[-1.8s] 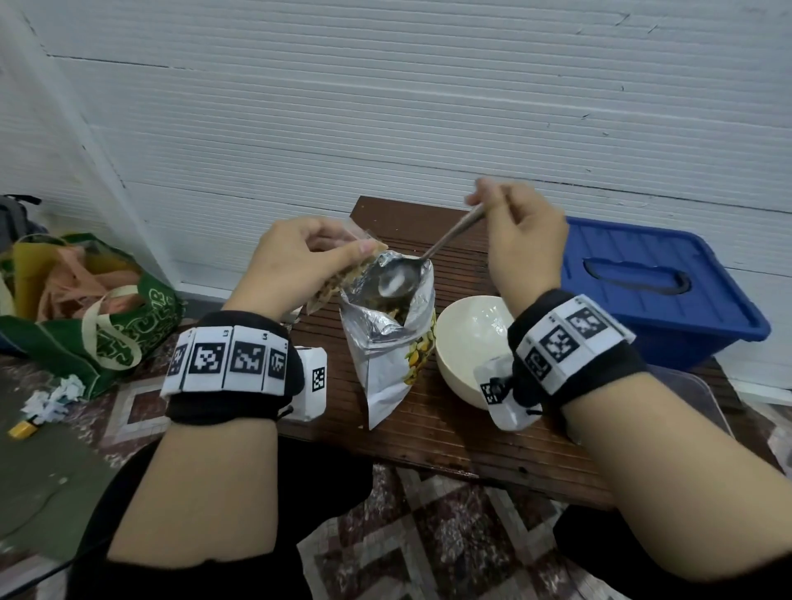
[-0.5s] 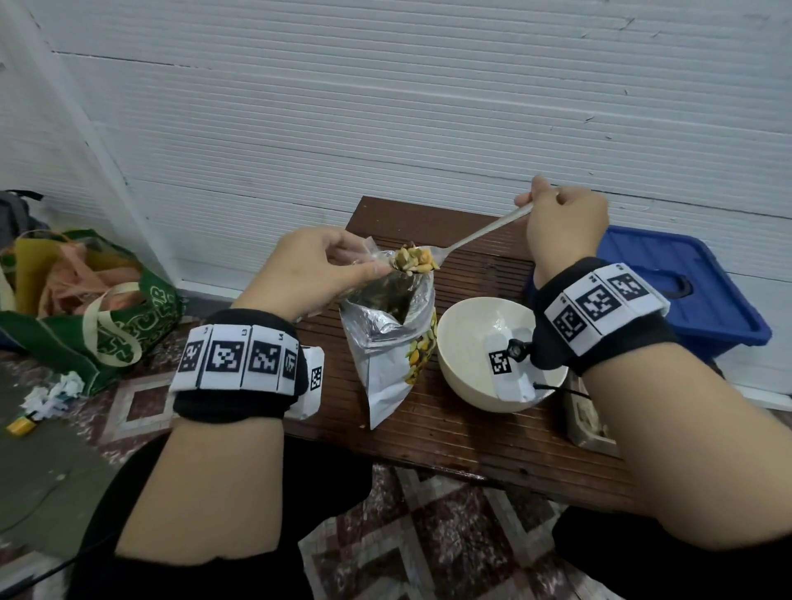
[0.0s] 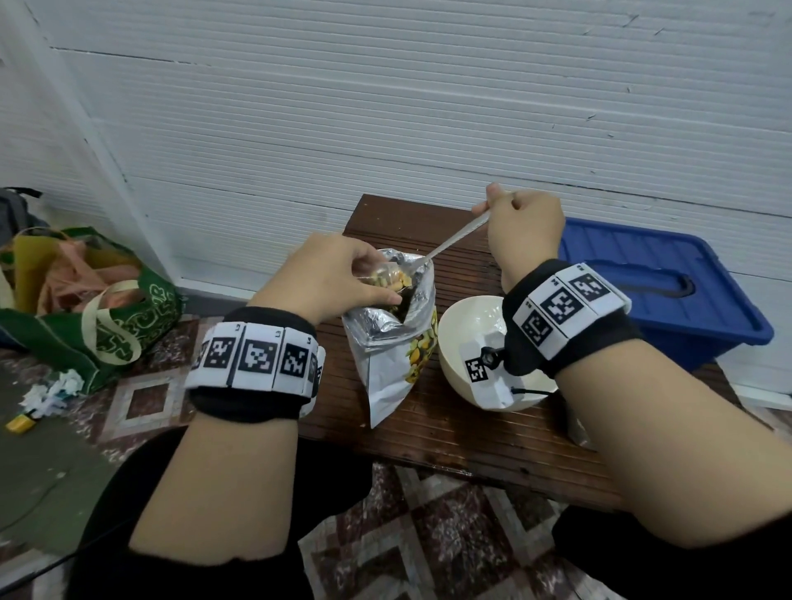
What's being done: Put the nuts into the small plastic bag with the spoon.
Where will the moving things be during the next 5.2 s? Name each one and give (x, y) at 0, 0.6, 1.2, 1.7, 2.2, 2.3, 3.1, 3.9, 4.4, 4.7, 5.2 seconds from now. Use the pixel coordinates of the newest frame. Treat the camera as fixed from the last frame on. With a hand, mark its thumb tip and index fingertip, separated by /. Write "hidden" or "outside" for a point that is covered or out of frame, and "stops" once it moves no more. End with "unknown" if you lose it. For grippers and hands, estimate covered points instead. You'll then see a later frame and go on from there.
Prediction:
metal spoon: (448, 242) (444, 197) (435, 270) (440, 259) (445, 248) stops
small clear plastic bag: (375, 275) (372, 244) (354, 258) (420, 257) (554, 302) (585, 316) (684, 362) hidden hidden hidden hidden
left hand: (407, 302)/(387, 264) (409, 251)/(387, 242) (396, 229)/(384, 222) (437, 228)/(440, 215) (572, 327)/(558, 247) (585, 351)/(585, 280) (563, 343)/(549, 312) (504, 311)/(506, 297) (496, 305)/(493, 291) (499, 274)/(509, 306) (501, 307)/(489, 298)
right hand: (494, 185)/(471, 212) (502, 122)/(477, 151) (484, 206)/(463, 229) (480, 192)/(464, 225) (571, 263)/(560, 280) (596, 279)/(584, 299) (693, 334)/(703, 362) (548, 338)/(552, 339) (491, 365)/(497, 325) (479, 385)/(479, 341) (512, 339)/(498, 340)

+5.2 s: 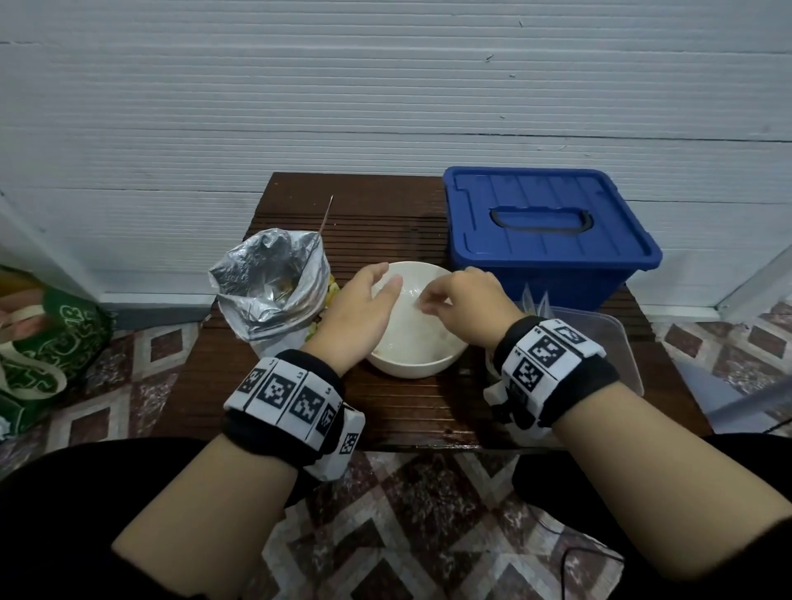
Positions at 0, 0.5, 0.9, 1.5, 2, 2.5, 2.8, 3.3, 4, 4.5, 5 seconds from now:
metal spoon: (324, 219) (324, 219) (324, 219) (324, 219) (324, 219) (324, 219) (324, 219) (322, 226) (308, 251) (341, 224) (332, 213)
small clear plastic bag: (421, 315) (419, 312) (415, 293) (422, 290) (404, 281) (405, 284) (405, 265) (241, 210) (234, 248) (215, 254) (249, 262)
left hand: (398, 273)/(392, 265) (402, 298)/(400, 288) (424, 287)/(411, 258) (449, 328)/(429, 253) (441, 310)/(415, 247) (436, 304)/(417, 253) (440, 296)/(413, 232) (292, 223)/(251, 166) (280, 267)/(259, 226) (258, 280)/(240, 222) (291, 288)/(276, 237)
right hand: (422, 303)/(410, 306) (429, 290)/(427, 292) (422, 280)/(413, 283) (424, 282)/(418, 289) (416, 268)/(424, 288) (423, 268)/(436, 286) (438, 228)/(430, 262) (319, 207)/(338, 207) (305, 234)/(304, 255) (387, 171)/(365, 198) (366, 165)/(343, 192)

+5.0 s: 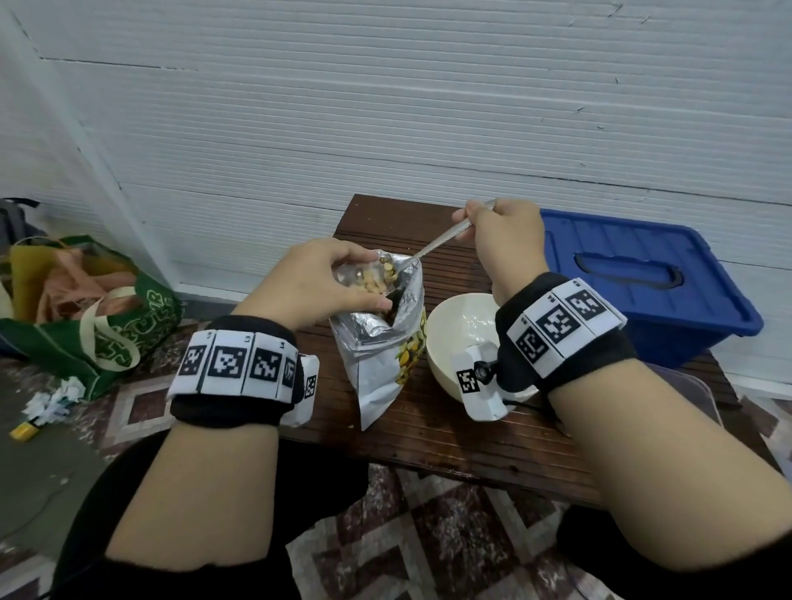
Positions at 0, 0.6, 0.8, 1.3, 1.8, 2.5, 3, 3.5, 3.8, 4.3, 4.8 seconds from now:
metal spoon: (436, 242) (424, 239) (414, 240) (451, 197) (387, 270) (426, 273) (450, 236) (418, 225) (429, 188) (405, 260) (406, 277)
small clear plastic bag: (359, 277) (360, 272) (363, 272) (336, 249) (337, 259) (334, 255) (339, 265) (363, 264) (351, 248) (332, 272) (329, 274)
left hand: (395, 306)/(383, 257) (399, 292)/(379, 266) (413, 293)/(388, 280) (375, 254)/(354, 244) (376, 268)/(361, 254) (376, 267)/(358, 245) (376, 290)/(361, 257) (405, 284)/(391, 254) (374, 244)/(354, 239) (368, 248)/(352, 246) (374, 255)/(356, 242)
right hand: (474, 203)/(454, 225) (463, 199)/(442, 222) (446, 203)/(428, 226) (519, 158)/(497, 166) (394, 265)/(390, 272) (469, 228)/(451, 248) (508, 195)/(484, 211) (455, 176)/(432, 198) (482, 138)/(459, 153) (422, 216)/(409, 227) (415, 246)/(403, 272)

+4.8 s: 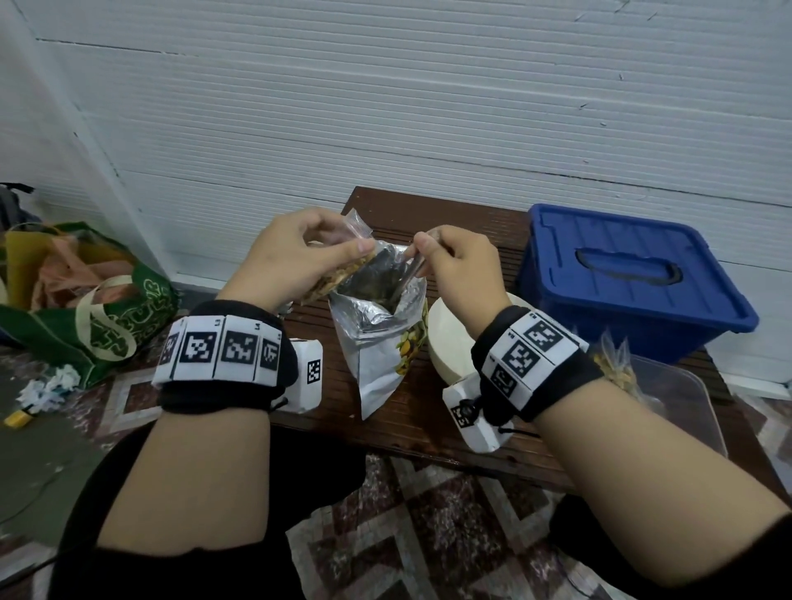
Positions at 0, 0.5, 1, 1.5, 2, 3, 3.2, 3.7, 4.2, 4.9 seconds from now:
metal spoon: (411, 267) (431, 266) (451, 225) (428, 219) (436, 160) (430, 240) (429, 252) stops
small clear plastic bag: (334, 262) (331, 257) (348, 254) (363, 257) (350, 239) (472, 248) (547, 284) (604, 334) (694, 359) (661, 397)
left hand: (380, 244)/(361, 231) (371, 232)/(353, 228) (384, 277)/(370, 246) (396, 281)/(382, 247) (383, 240)/(360, 228) (491, 233)/(494, 224) (566, 285)/(571, 251) (598, 379)/(596, 339) (562, 344)/(543, 312) (492, 330)/(488, 306)
right hand: (420, 237)/(407, 262) (488, 223)/(467, 238) (506, 183)/(484, 203) (465, 174)/(453, 199) (491, 98)/(470, 118) (514, 203)/(501, 249) (575, 251)/(570, 291) (620, 284)/(618, 338) (695, 334)/(708, 356) (632, 338)/(635, 347)

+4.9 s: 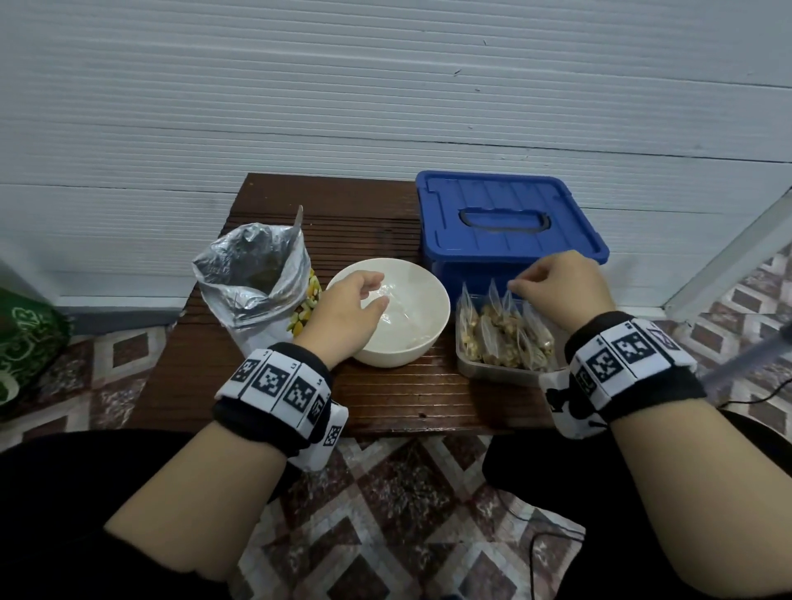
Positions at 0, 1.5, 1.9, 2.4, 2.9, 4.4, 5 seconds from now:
metal spoon: (297, 224) (297, 224) (297, 224) (297, 224) (297, 224) (276, 234) (281, 251)
small clear plastic bag: hidden (427, 274) (412, 273) (397, 281) (393, 272) (198, 252) (195, 242)
left hand: (385, 297)/(381, 275) (428, 293)/(415, 246) (436, 309)/(424, 242) (424, 305)/(405, 263) (417, 295)/(404, 256) (234, 249)/(212, 222) (229, 239)/(216, 213)
right hand: (509, 283)/(514, 291) (424, 265)/(422, 282) (415, 280)/(406, 287) (413, 266)/(417, 281) (420, 282)/(406, 275) (282, 200)/(290, 225) (292, 215)/(289, 241)

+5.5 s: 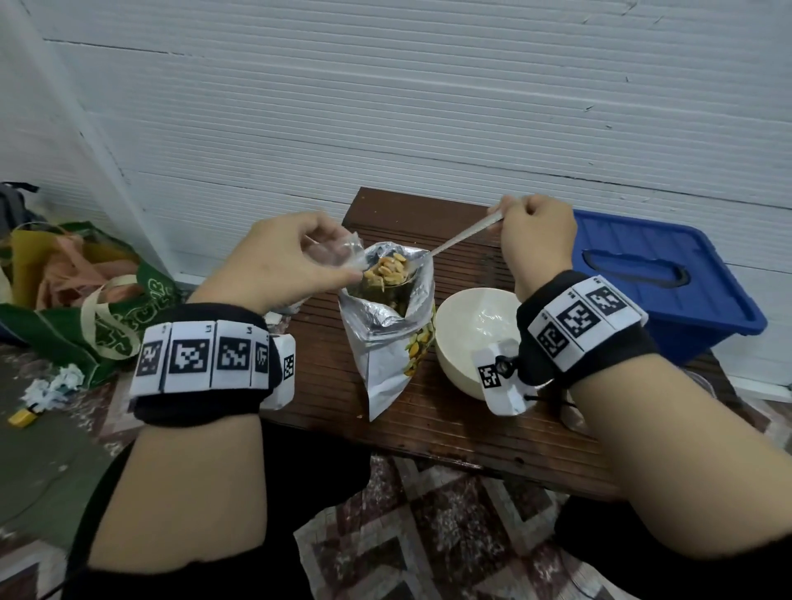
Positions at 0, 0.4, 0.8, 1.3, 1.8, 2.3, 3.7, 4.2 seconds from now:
metal spoon: (448, 242) (459, 231) (442, 228) (427, 184) (425, 242) (414, 274) (446, 219) (430, 171)
small clear plastic bag: (332, 256) (342, 260) (363, 265) (369, 244) (345, 268) (342, 270) (372, 259) (372, 245)
left hand: (367, 277)/(358, 245) (369, 285)/(359, 249) (389, 292)/(378, 255) (391, 251)/(377, 241) (381, 261)/(367, 244) (380, 264)/(371, 245) (401, 278)/(388, 243) (394, 240)/(377, 228)
right hand: (509, 197)/(485, 216) (524, 181)/(499, 197) (498, 182)/(474, 207) (480, 127)/(456, 145) (469, 188)/(451, 199) (424, 250)/(416, 271) (498, 156)/(472, 179) (492, 107)/(468, 127)

